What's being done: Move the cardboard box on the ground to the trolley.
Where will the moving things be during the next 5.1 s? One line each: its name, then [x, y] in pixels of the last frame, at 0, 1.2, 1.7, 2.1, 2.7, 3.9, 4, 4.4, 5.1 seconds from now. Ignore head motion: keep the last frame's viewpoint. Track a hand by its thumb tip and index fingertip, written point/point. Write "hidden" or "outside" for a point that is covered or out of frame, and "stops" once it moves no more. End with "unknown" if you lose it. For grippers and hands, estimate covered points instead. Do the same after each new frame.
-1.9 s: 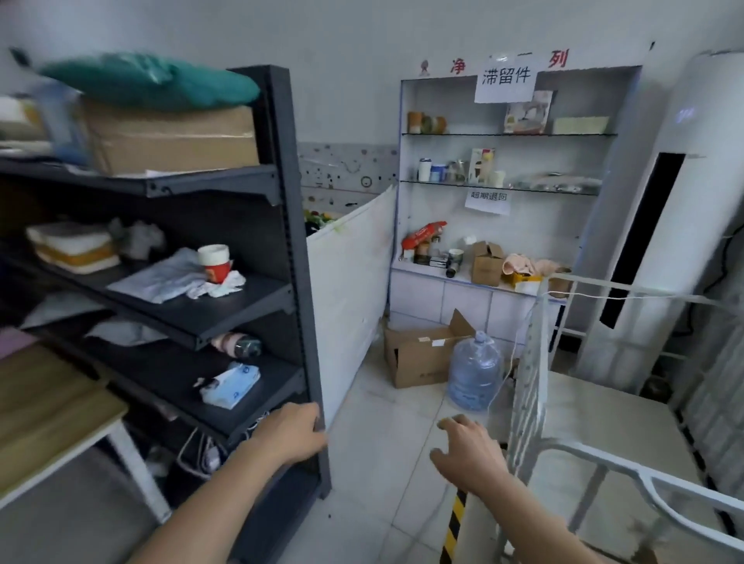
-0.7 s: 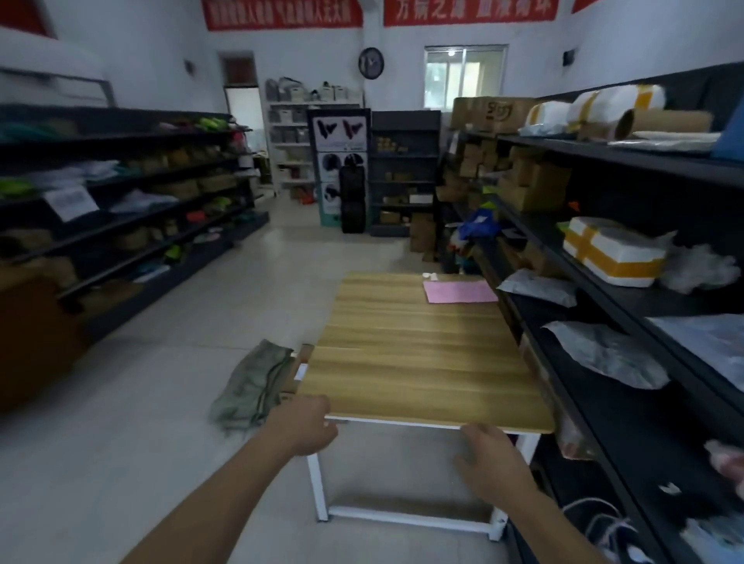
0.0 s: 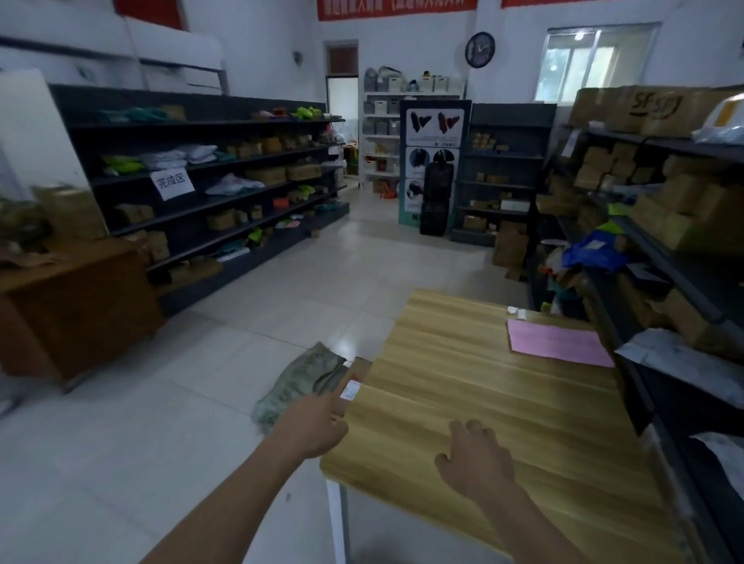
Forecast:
left hand: [346, 420]/[340, 419] [260, 312]/[255, 310] [287, 279]/[282, 280] [305, 261]/[302, 266] [333, 300]/[331, 305] [349, 399]/[348, 384] stops
right hand: [440, 451]/[450, 435] [312, 317]/[321, 314] [327, 290]/[338, 287] [332, 280]/[345, 276] [354, 320]/[366, 313] [375, 404]/[385, 399] stops

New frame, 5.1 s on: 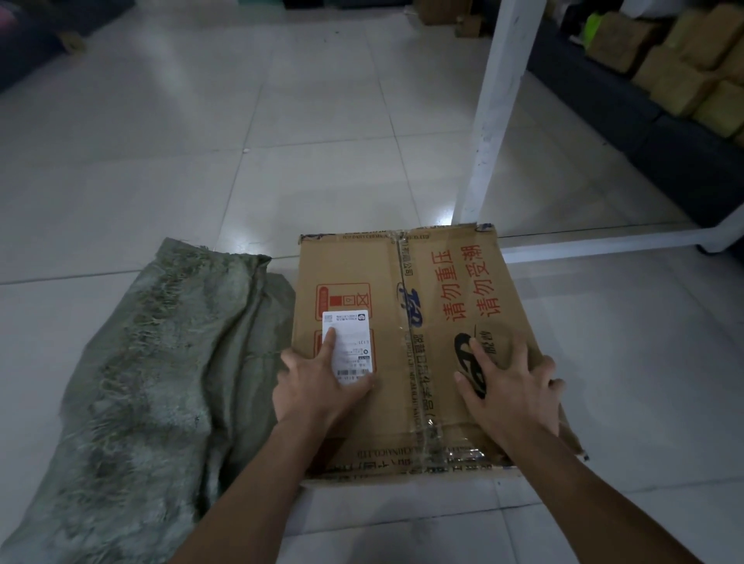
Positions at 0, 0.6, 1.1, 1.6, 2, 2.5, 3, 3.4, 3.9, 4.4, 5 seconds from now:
taped cardboard box with red print and white label: [416, 349] [345, 285] outside hidden hidden hidden hidden hidden hidden hidden hidden
left hand: [375, 372]/[329, 324] [273, 299]/[206, 260] outside unknown
right hand: [457, 372]/[477, 335] [394, 282]/[428, 256] outside unknown

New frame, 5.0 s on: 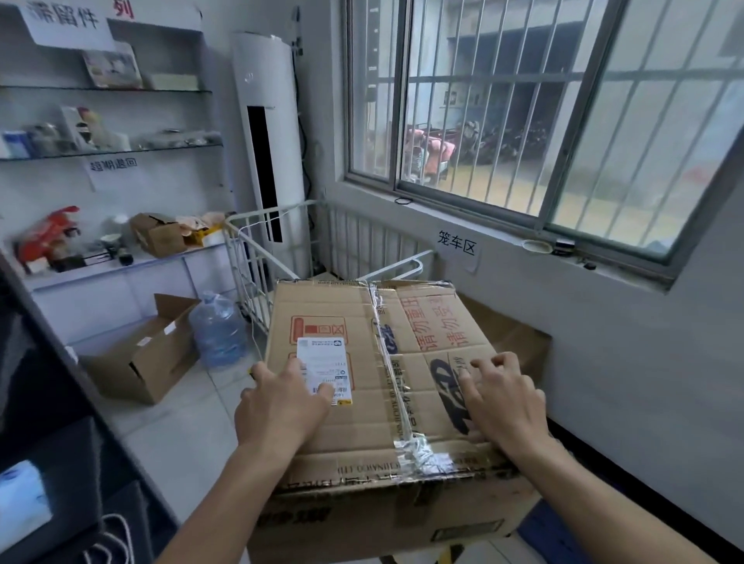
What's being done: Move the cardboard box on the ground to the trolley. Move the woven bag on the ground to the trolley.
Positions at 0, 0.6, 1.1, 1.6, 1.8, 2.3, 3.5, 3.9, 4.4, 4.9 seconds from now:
taped cardboard box with red print and white label: [389, 374] [454, 336] [413, 322] [376, 325] [370, 335] [377, 349] stops
left hand: [323, 379]/[299, 360] [407, 345]/[386, 343] [378, 338]/[361, 339] [347, 343]/[333, 344] [346, 354]/[330, 354] [363, 374]/[345, 373] [355, 298]/[344, 306] [356, 262]/[339, 273] [329, 259]/[300, 251] [228, 337]/[194, 354]
right hand: [466, 367]/[473, 367] [495, 328]/[498, 325] [446, 313]/[452, 312] [408, 315]/[414, 318] [400, 327]/[404, 328] [406, 341]/[408, 346] [405, 284]/[402, 273] [412, 253]/[408, 241] [383, 254]/[377, 240] [311, 283]/[301, 270]

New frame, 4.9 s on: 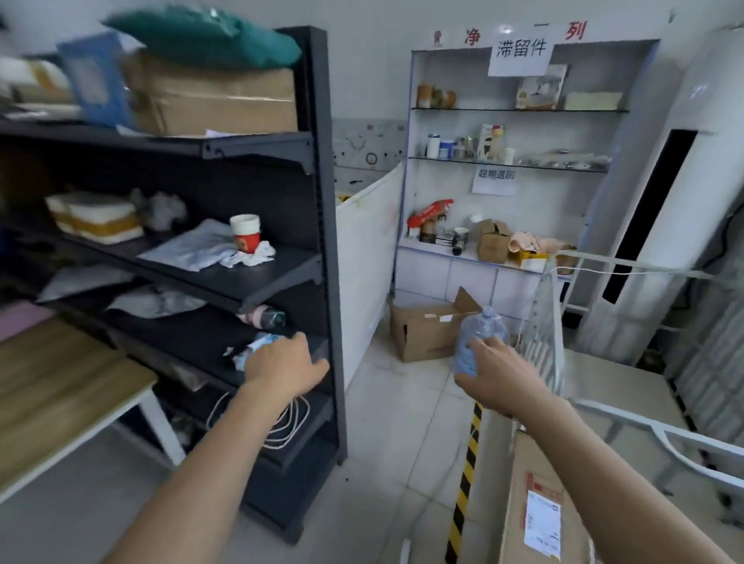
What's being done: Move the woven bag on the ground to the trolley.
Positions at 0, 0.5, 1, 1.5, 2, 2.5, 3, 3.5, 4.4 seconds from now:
left hand: [323, 357]/[298, 350] [28, 416]/[4, 418] outside outside unknown
right hand: [454, 370]/[469, 348] [211, 394]/[229, 361] outside outside outside outside outside outside outside

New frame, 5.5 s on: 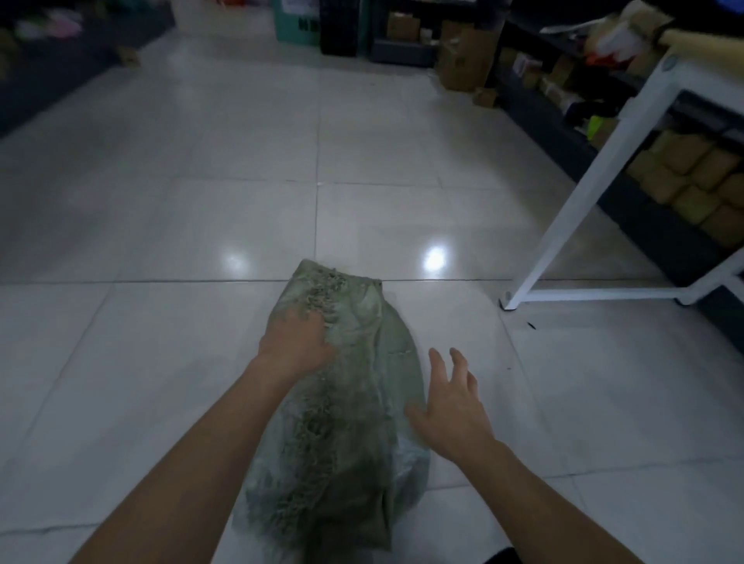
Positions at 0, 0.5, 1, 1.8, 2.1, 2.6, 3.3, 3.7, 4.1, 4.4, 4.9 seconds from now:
green woven bag: [343, 413] [343, 413] [341, 406] [346, 398] [362, 420] [361, 422] [357, 422] [359, 417] [388, 331] outside hidden
left hand: [339, 342]/[317, 315] [342, 351]/[332, 314] [378, 360]/[363, 323] [368, 361]/[356, 337] [368, 374]/[337, 353] [362, 402]/[355, 351] [360, 386]/[349, 357] [345, 364]/[343, 346] [372, 241]/[366, 219] outside unknown
right hand: [406, 398]/[435, 346] [358, 389]/[392, 350] [339, 426]/[374, 380] [357, 426]/[357, 387] [420, 407]/[402, 381] [380, 415]/[402, 350] [374, 407]/[389, 376] [390, 376]/[383, 350] [460, 324]/[448, 280] outside unknown

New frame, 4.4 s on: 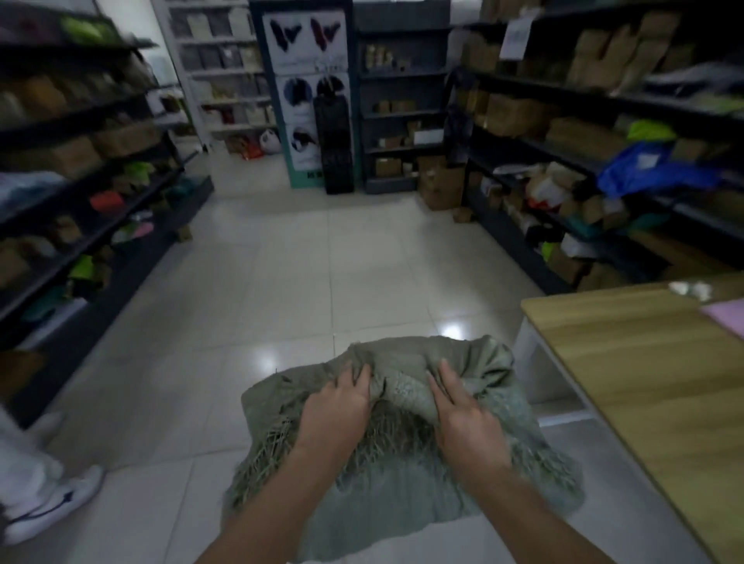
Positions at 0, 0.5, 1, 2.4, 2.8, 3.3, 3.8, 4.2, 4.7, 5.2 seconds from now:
green woven bag: [398, 442] [506, 289] outside hidden hidden hidden hidden hidden hidden hidden
left hand: [361, 391]/[363, 355] [401, 177]/[413, 102] [562, 239]/[572, 183] unknown
right hand: [457, 469]/[433, 401] [567, 282]/[528, 188] outside unknown

